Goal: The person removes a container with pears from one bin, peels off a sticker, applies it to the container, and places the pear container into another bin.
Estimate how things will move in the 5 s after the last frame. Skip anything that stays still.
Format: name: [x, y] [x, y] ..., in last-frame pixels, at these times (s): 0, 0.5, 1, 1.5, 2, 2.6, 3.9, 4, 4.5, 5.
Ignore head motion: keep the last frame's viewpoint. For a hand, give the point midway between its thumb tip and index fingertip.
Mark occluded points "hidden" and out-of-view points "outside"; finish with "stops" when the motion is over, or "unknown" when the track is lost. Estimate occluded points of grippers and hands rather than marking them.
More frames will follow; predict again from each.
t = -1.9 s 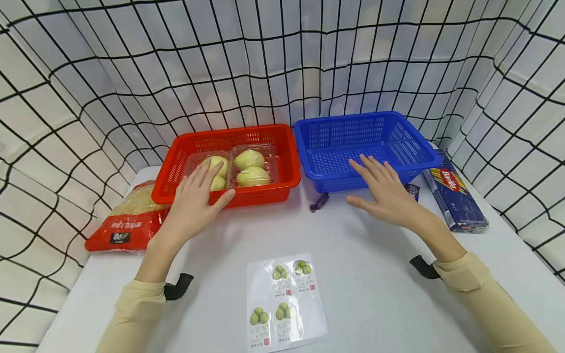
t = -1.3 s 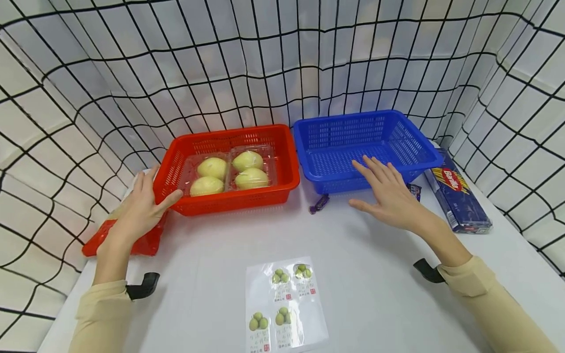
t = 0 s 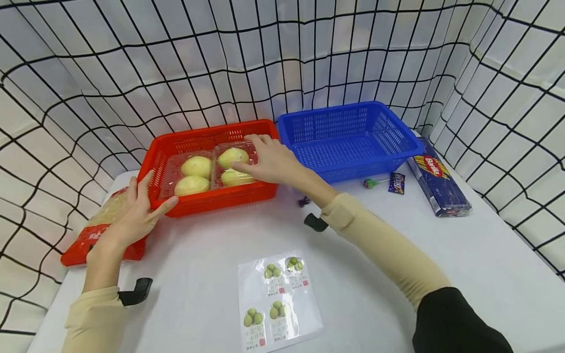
clear plastic container of pears: [234, 165] [235, 166] [235, 166] [236, 166] [236, 166] [236, 165] [243, 145] [246, 145] [270, 167] [306, 203]
right hand: [230, 151] [209, 150] [210, 154] [210, 156] [212, 158] [212, 159] [220, 131] [225, 130] [252, 156] [293, 195]

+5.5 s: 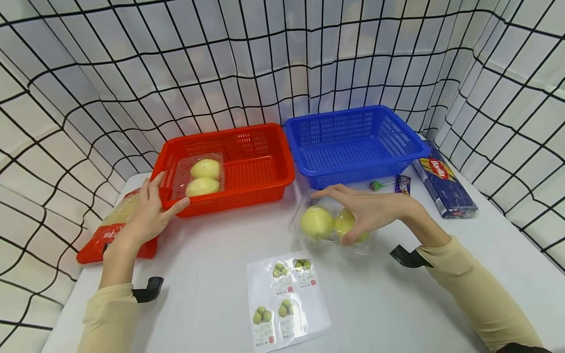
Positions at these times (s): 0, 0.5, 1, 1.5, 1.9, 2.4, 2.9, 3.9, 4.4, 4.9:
pear label sticker: [305, 273] [305, 273] [305, 273] [305, 273] [305, 273] [305, 273] [307, 273] [332, 218] [322, 223] [322, 224]
right hand: [315, 218] [315, 224] [316, 226] [317, 223] [302, 239] [287, 259] [291, 261] [320, 212] [310, 219] [307, 206]

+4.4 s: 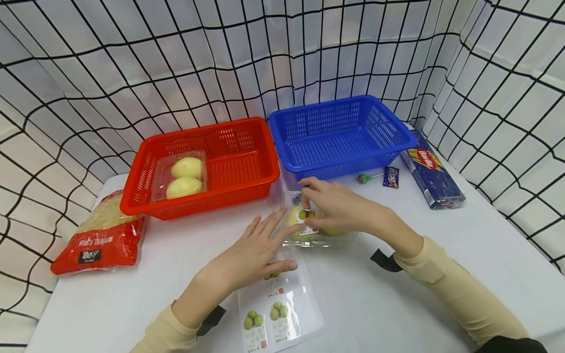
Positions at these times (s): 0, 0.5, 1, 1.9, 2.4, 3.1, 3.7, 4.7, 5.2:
left hand: [290, 243] [291, 247] [290, 248] [208, 189] [180, 183] [147, 185] [135, 189] stops
right hand: [295, 217] [292, 204] [296, 197] [291, 217] stops

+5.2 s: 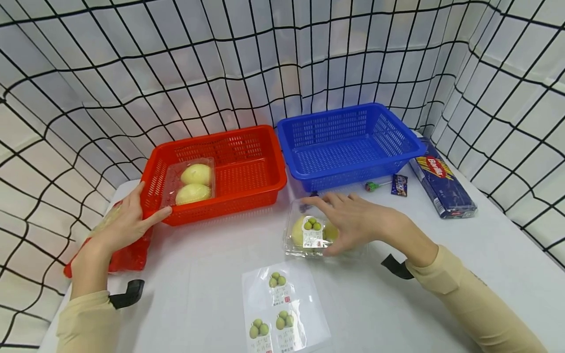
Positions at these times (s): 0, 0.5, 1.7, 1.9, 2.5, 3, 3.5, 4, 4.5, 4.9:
clear plastic container of pears: [321, 229] [311, 219] [318, 142] [314, 145] [314, 155] stops
pear label sticker: [313, 231] [307, 223] [302, 123] [299, 128] [299, 141] stops
right hand: [299, 227] [297, 218] [297, 116] [295, 121] [293, 134] [295, 134] [308, 133] [312, 143] [285, 152] [225, 149]

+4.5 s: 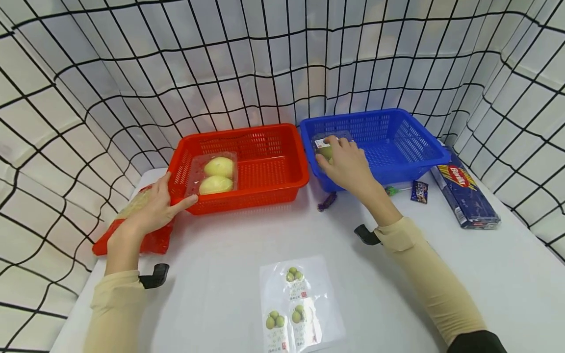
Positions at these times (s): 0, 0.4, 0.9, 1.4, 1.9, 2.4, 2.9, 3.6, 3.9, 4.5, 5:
clear plastic container of pears: [215, 175] [215, 175] [215, 175] [214, 174] [226, 171] [230, 170] [233, 170] [241, 168] [240, 160] [261, 154] [315, 200]
right hand: [310, 150] [252, 144] [213, 153] [199, 163] [210, 164] [211, 165] [215, 170] [219, 165] [219, 156] [240, 147] [296, 193]

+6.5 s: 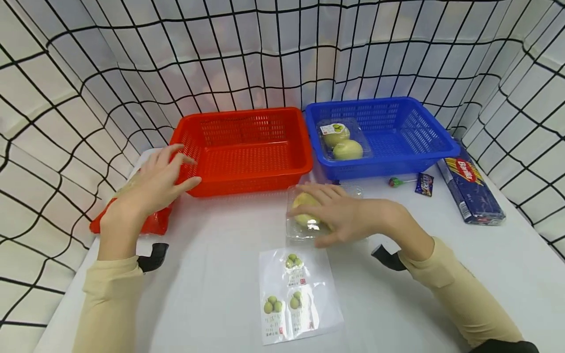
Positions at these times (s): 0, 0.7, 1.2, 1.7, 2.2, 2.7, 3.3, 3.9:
pear label sticker: [295, 269] [295, 269] [294, 270] [294, 270] [300, 316] [332, 220] stops
left hand: [193, 176] [251, 262] [254, 257] [255, 257] [253, 255] [266, 225] [310, 239] [309, 244]
right hand: [291, 230] [282, 263] [277, 256] [281, 256] [286, 282] [324, 207] [319, 207] [314, 199]

